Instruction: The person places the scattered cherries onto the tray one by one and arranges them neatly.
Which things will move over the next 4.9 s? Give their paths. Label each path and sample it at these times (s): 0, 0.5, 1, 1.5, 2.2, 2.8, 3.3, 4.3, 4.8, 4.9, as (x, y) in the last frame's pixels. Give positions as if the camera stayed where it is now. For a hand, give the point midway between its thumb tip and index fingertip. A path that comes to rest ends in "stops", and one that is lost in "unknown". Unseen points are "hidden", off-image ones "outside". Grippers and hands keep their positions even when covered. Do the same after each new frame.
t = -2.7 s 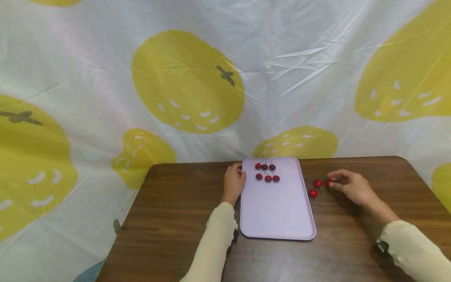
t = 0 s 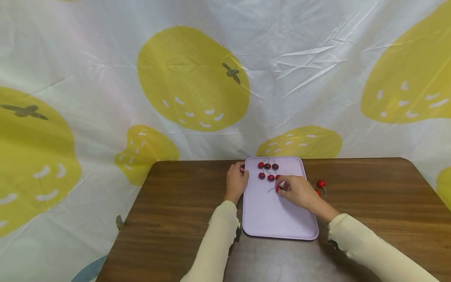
red cherry with stem: (319, 193) (319, 193) (319, 193) (319, 193) (316, 195) (295, 183) (272, 182) (270, 191) stops
right hand: (278, 186) (282, 187) (282, 186) (308, 177) (311, 190) (293, 182) (271, 181) (270, 190) stops

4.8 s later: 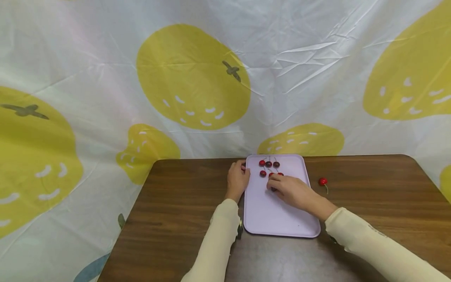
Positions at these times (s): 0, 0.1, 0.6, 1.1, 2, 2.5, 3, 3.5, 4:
red cherry with stem: (323, 181) (323, 181) (323, 181) (323, 181) (323, 181) (324, 179) (323, 179) (321, 180) (292, 176)
right hand: (272, 188) (271, 188) (267, 186) (269, 184) (323, 173) (316, 177) (316, 179) (315, 180) (290, 175)

